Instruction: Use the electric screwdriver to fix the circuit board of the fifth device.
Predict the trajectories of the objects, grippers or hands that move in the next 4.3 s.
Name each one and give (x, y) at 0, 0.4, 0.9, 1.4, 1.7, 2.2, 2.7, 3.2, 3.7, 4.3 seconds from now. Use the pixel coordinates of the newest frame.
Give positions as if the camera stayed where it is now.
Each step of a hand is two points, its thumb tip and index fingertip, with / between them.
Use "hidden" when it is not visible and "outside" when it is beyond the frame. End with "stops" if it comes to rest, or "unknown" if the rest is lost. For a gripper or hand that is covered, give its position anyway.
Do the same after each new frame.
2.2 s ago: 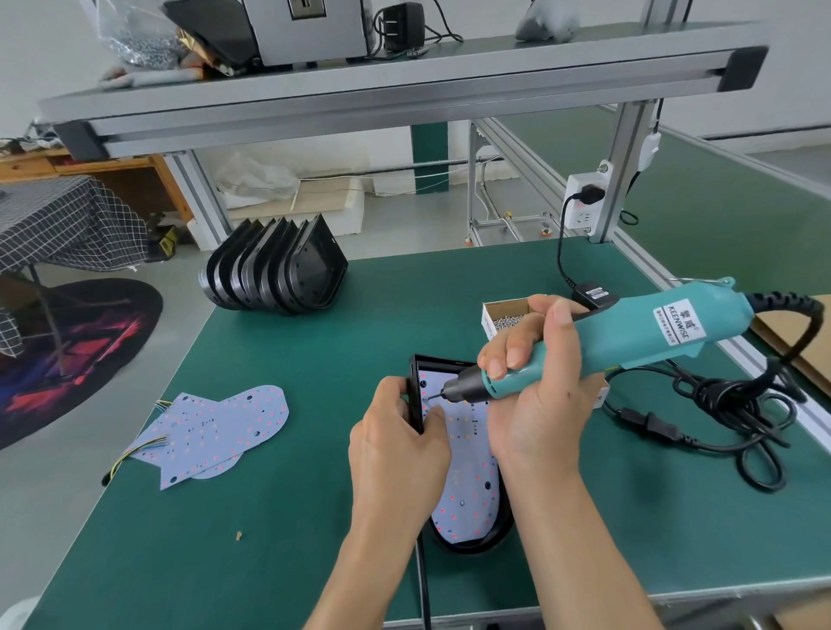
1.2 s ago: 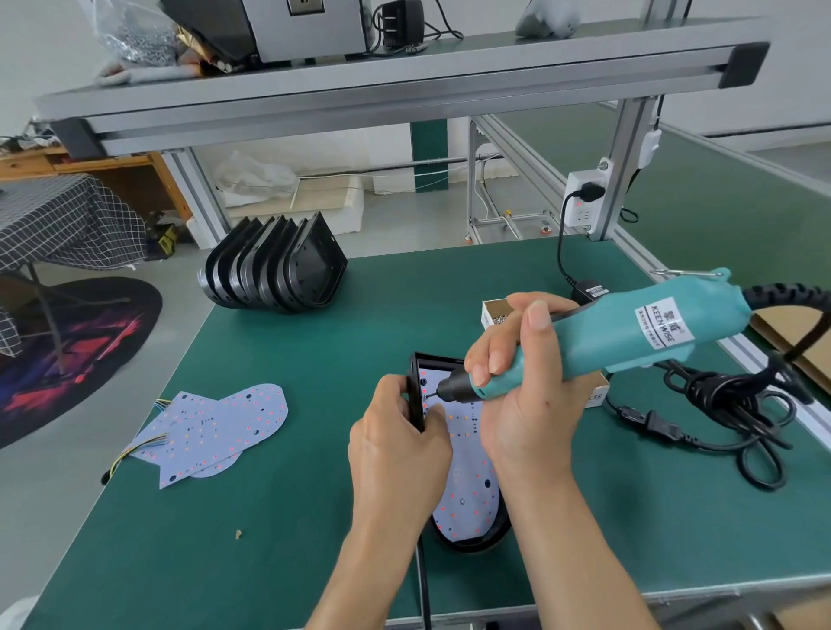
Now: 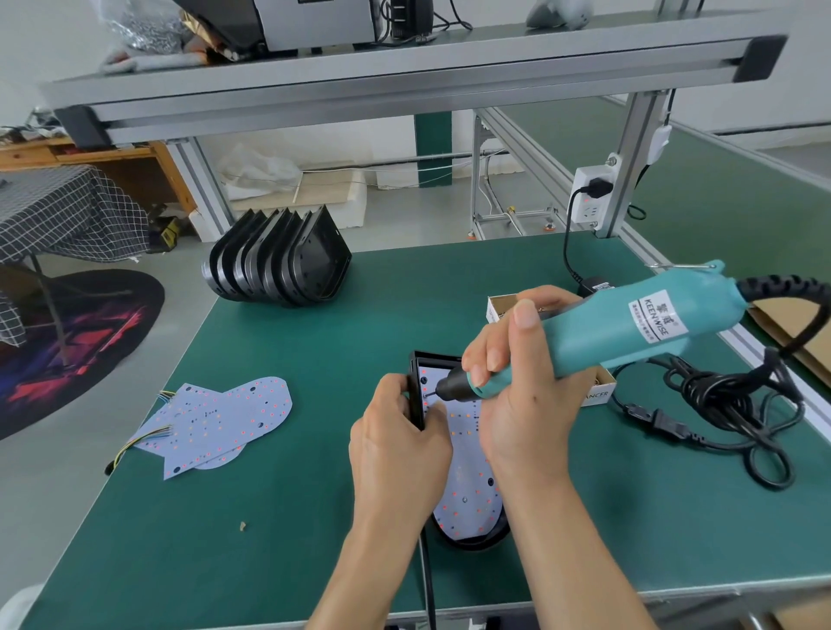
teal electric screwdriver: (604, 330) (606, 327) (607, 328) (600, 330) (600, 328) (599, 334) (639, 329) (710, 434) (729, 475) (725, 481)
left hand: (432, 400)/(428, 405) (435, 399)/(428, 406) (434, 399)/(428, 407) (433, 401)/(428, 406) (433, 399)/(429, 405) (430, 401)/(426, 409) (422, 401)/(417, 414) (416, 402)/(400, 430) (528, 345)/(531, 348) (534, 364)/(551, 379)
right hand: (516, 301)/(520, 308) (517, 298)/(520, 316) (523, 298)/(525, 312) (506, 301)/(513, 317) (506, 302)/(515, 324) (506, 305)/(515, 325) (555, 292)/(549, 290) (678, 387)/(662, 385) (699, 427)/(676, 424) (694, 432)/(673, 430)

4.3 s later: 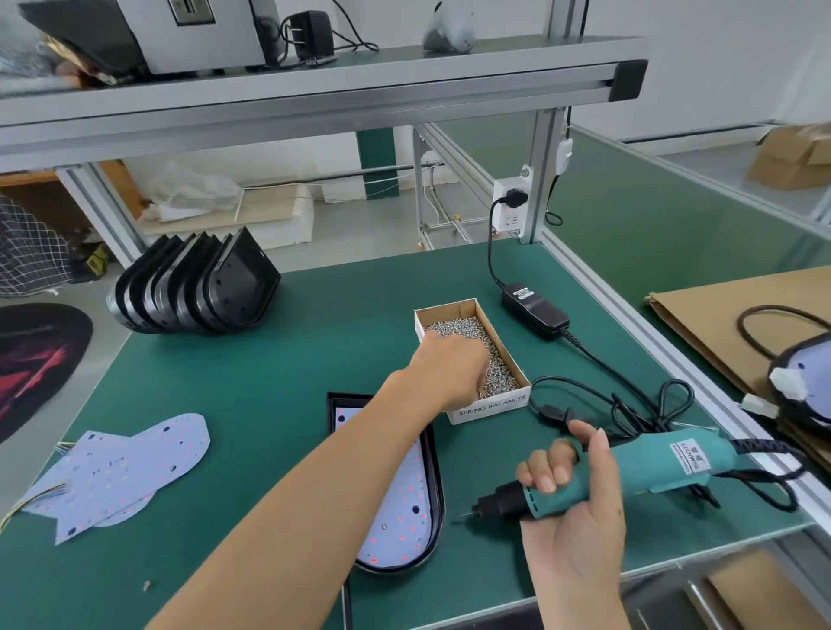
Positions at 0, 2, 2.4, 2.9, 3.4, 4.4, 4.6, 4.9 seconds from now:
teal electric screwdriver: (615, 474) hidden hidden hidden (574, 396) (561, 370) stops
small silver screw: hidden (393, 429) (394, 430) (397, 434) (393, 440) (411, 426) stops
left hand: (457, 375)/(471, 388) (375, 414)/(386, 459) (376, 413)/(384, 460) (378, 418)/(384, 466) (368, 420)/(402, 435) (362, 433)/(336, 419) stops

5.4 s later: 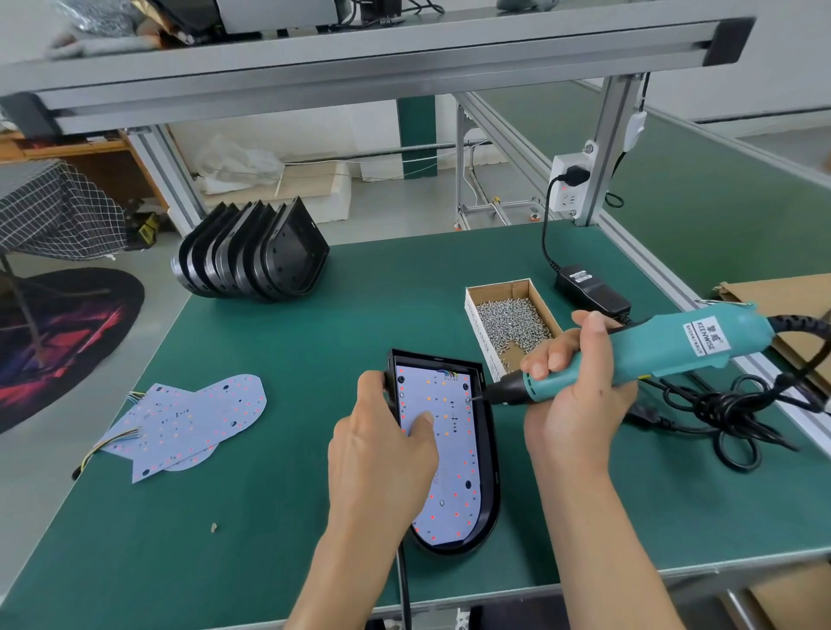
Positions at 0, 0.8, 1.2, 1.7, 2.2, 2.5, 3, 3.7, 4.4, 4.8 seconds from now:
teal electric screwdriver: (632, 355) (628, 354) (624, 353) (625, 353) (624, 356) (634, 359) (609, 371) (565, 429) (581, 424) (581, 424)
black casing with fitted circuit board and cable: (444, 449) (444, 451) (445, 450) (445, 450) (442, 451) (443, 453) (401, 439) (374, 419) (268, 280) (308, 335)
left hand: (421, 407)/(400, 392) (420, 407)/(402, 395) (420, 408)/(402, 395) (421, 408)/(402, 396) (420, 406)/(398, 394) (420, 406)/(397, 395) (375, 409)/(359, 400) (343, 391)/(330, 373) (219, 271)/(247, 253) (274, 320)/(305, 305)
right hand: (578, 318)/(577, 326) (574, 317)/(580, 328) (568, 317)/(574, 330) (571, 315)/(578, 327) (577, 318)/(569, 324) (584, 319)/(576, 323) (591, 333)/(585, 349) (544, 404)/(573, 446) (399, 570)/(419, 625) (483, 456)/(445, 462)

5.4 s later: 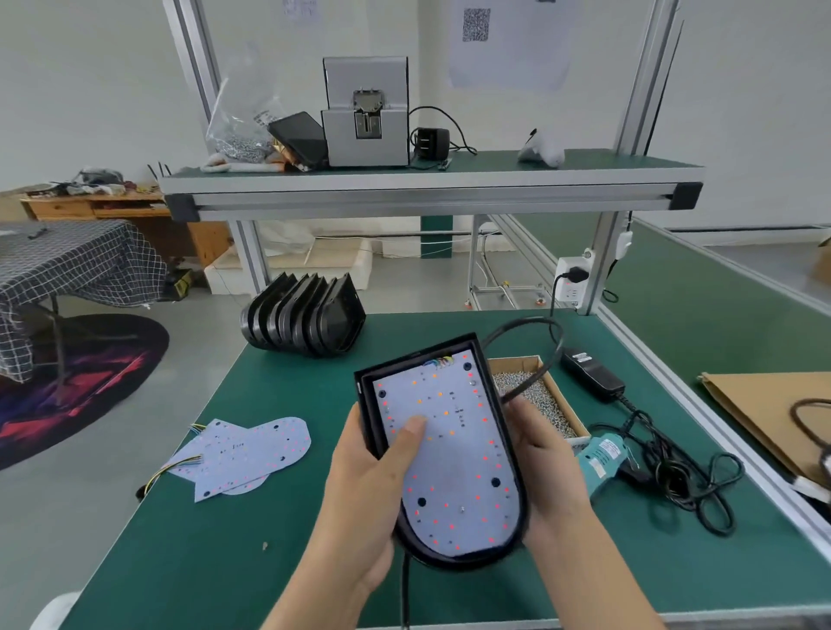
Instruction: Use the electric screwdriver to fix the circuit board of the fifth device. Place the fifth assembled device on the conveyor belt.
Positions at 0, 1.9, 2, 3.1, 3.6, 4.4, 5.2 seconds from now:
empty black plastic casing: (340, 316) (340, 316) (340, 316) (340, 316) (340, 316) (340, 316) (360, 303)

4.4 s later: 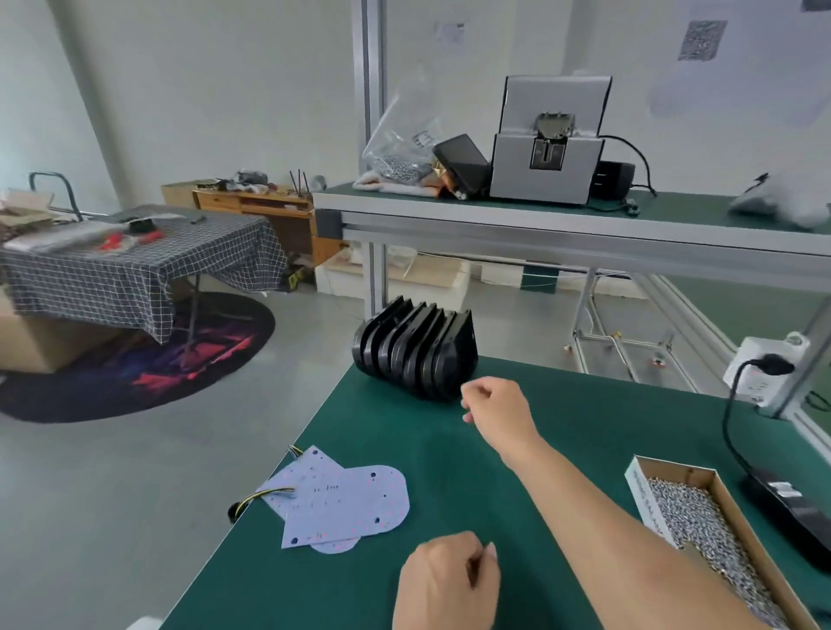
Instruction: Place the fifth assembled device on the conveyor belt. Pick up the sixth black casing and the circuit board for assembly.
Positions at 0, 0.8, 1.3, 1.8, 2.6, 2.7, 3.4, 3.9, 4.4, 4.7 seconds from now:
empty black plastic casing: (456, 355) (488, 353) (570, 591) (530, 571) stops
white LED circuit board with black cable: (344, 505) (344, 505) (344, 505) (344, 505) (338, 510) (344, 508) (358, 460) (288, 465) (173, 413) (197, 274)
left hand: (488, 543)/(458, 576) (486, 542)/(453, 569) (474, 530)/(445, 571) (327, 522)/(337, 522) (317, 527)/(296, 491) (315, 525)/(291, 487) (370, 558)/(341, 481) (365, 564)/(347, 506) (362, 560)/(345, 505) (228, 551)/(178, 552)
right hand: (474, 395)/(469, 414) (480, 362)/(479, 374) outside (384, 527)/(381, 540) (274, 475)/(283, 470) (277, 462)/(286, 463) (277, 415)/(294, 432) (186, 386)/(197, 414) (99, 278)/(90, 323) (133, 42)/(74, 85)

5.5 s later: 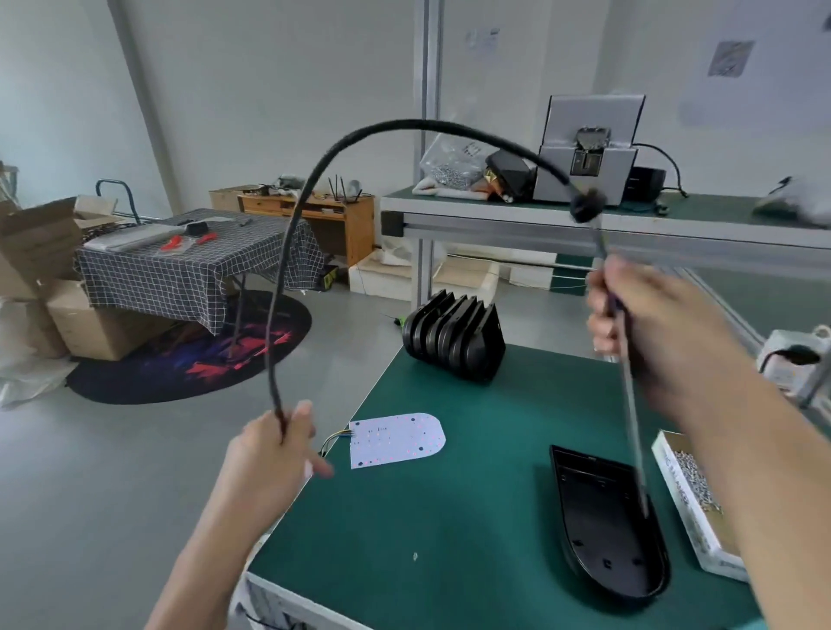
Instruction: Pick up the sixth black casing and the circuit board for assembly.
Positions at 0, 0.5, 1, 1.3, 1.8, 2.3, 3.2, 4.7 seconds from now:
empty black plastic casing: (608, 522) (608, 522) (602, 528) (592, 511) (581, 503) (588, 491) (647, 377) (530, 444)
white LED circuit board with black cable: (631, 403) (703, 570) (699, 555) (700, 551) (679, 537) (682, 578) (758, 585) (651, 571)
left hand: (304, 402)/(313, 442) (609, 451)/(582, 443) (587, 488)/(542, 477) (559, 485)/(561, 477) (563, 472)/(555, 458) (565, 459)/(562, 437) (551, 474)/(568, 488) (547, 383)/(551, 401)
right hand: (601, 267)/(585, 292) (603, 408)/(598, 436) (637, 427)/(634, 440) (647, 420)/(645, 439) (621, 405)/(624, 428) (592, 433)/(598, 444) (691, 400)/(683, 410) (585, 443)/(586, 435)

